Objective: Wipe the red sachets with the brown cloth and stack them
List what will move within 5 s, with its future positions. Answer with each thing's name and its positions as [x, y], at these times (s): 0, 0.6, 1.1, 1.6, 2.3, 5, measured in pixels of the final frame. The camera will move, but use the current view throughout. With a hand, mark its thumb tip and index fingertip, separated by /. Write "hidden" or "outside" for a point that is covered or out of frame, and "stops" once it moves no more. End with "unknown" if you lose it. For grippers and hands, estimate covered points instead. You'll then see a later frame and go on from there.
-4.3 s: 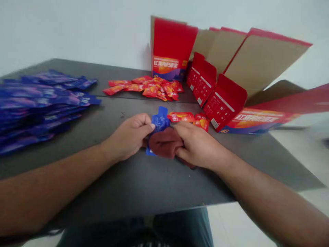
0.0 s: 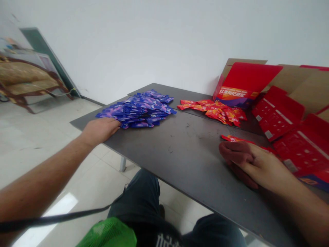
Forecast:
brown cloth: hidden hidden [272, 144] [274, 132] [231, 161] hidden
large bunch of red sachets: [222, 112] [222, 112] [222, 112] [222, 112] [216, 114] [220, 130]
left hand: [118, 127]/[119, 127] [120, 128]/[120, 128] [157, 151]/[157, 151] [214, 142]/[215, 138] [215, 104]/[209, 98] [232, 122]/[233, 118]

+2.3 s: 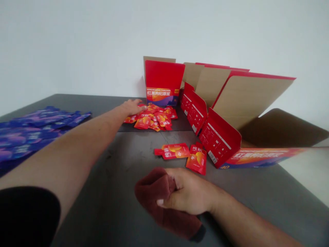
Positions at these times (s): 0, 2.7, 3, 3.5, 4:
brown cloth: [160, 199] hidden [170, 180] [175, 179] [173, 179]
large bunch of red sachets: [153, 117] [158, 137] [157, 146] [155, 169] [150, 169]
small bunch of red sachets: [112, 120] [112, 120] [112, 120] [112, 120] [120, 121]
left hand: [147, 108]/[141, 102] [167, 124]/[169, 118] [172, 133]/[175, 128] [174, 134]/[180, 128] [129, 117]/[124, 112]

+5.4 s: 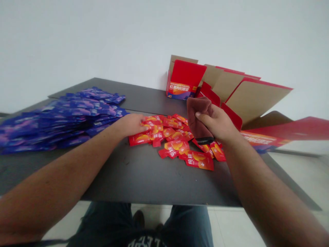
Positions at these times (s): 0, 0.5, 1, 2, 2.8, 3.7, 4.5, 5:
brown cloth: [198, 117] [192, 127] [186, 136] [185, 139] [194, 125] [173, 144] [172, 147] [180, 134]
red sachet: hidden [149, 129] [162, 123] [170, 139] [171, 138] [169, 138] [169, 136] [169, 143]
left hand: [148, 129]/[144, 123] [146, 125]/[143, 126] [158, 120]/[155, 123] [167, 131]/[163, 136] [167, 133]/[162, 139] [169, 137]/[164, 139] [169, 135]/[163, 139] [169, 134]/[168, 138]
right hand: [196, 115]/[195, 111] [189, 124]/[188, 119] [183, 133]/[179, 126] [179, 136]/[176, 131] [190, 127]/[192, 121] [182, 144]/[182, 144] [180, 145]/[181, 145] [184, 138]/[185, 137]

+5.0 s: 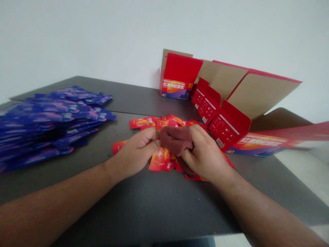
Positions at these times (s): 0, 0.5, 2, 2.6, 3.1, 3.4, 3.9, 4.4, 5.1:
brown cloth: [176, 141] [172, 145] [164, 160] [159, 170] [165, 157] [164, 157] [179, 139] [176, 142] [180, 136]
red sachet: [162, 152] [162, 150] [163, 137] [162, 139] [163, 136] [163, 136] [164, 152] [163, 154] [163, 154]
left hand: [163, 141]/[161, 147] [161, 140]/[157, 146] [159, 135]/[154, 142] [158, 137]/[153, 143] [159, 135]/[154, 142] [158, 136]/[153, 142] [164, 142]/[164, 146] [165, 144]/[162, 150] [163, 144]/[157, 150]
right hand: [181, 146]/[182, 145] [181, 150]/[182, 149] [172, 158]/[167, 155] [170, 163]/[165, 162] [175, 156]/[171, 156] [174, 156]/[171, 156] [183, 143]/[184, 142] [182, 145]/[183, 143] [183, 141]/[181, 135]

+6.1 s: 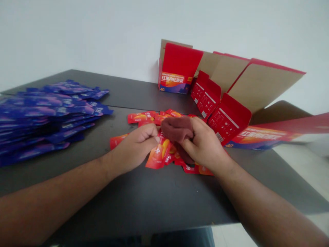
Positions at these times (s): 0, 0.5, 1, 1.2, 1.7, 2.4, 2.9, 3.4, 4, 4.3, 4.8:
brown cloth: [177, 130] [179, 129] [173, 137] [181, 127] [176, 133] [159, 162] [162, 151] [167, 142] [162, 160] stops
red sachet: [160, 148] [160, 146] [158, 147] [162, 144] [160, 145] [159, 131] [159, 130] [158, 131] [156, 130] [158, 132] [162, 131]
left hand: [161, 138]/[156, 143] [160, 137]/[153, 144] [161, 137]/[157, 143] [158, 136]/[153, 143] [159, 135]/[152, 142] [154, 131]/[148, 137] [154, 130]/[148, 135] [155, 129]/[148, 133] [154, 129]/[146, 132] [154, 131]/[149, 134] [157, 133]/[151, 138]
right hand: [181, 136]/[178, 130] [181, 135]/[177, 126] [179, 141]/[174, 135] [182, 132]/[177, 125] [180, 140]/[177, 135] [171, 156]/[168, 155] [174, 153]/[171, 151] [178, 149]/[176, 147] [175, 156]/[171, 153] [176, 155]/[172, 152] [172, 155]/[168, 153]

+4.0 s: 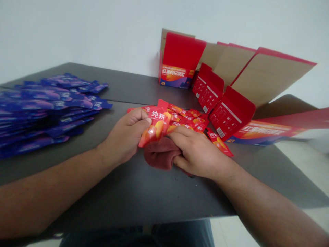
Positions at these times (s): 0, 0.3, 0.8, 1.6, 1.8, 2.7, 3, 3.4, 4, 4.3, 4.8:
brown cloth: [161, 154] [160, 153] [160, 153] [169, 138] [166, 142] [178, 125] [172, 133] [182, 122] [183, 121] [181, 122] [174, 131]
red sachet: [156, 124] [158, 126] [162, 125] [159, 133] [159, 134] [160, 143] [157, 143] [159, 143] [158, 143] [158, 143] [155, 145]
left hand: [153, 123]/[146, 125] [154, 125]/[148, 128] [156, 127]/[150, 132] [154, 129]/[150, 135] unknown
right hand: [175, 151]/[171, 147] [176, 149]/[172, 147] [172, 150]/[168, 147] [182, 141]/[178, 138] [176, 144]/[172, 140] [185, 133]/[183, 129] [182, 137]/[181, 134] [184, 130]/[182, 124] [183, 128]/[181, 120] [184, 129]/[179, 119] [181, 137]/[179, 133]

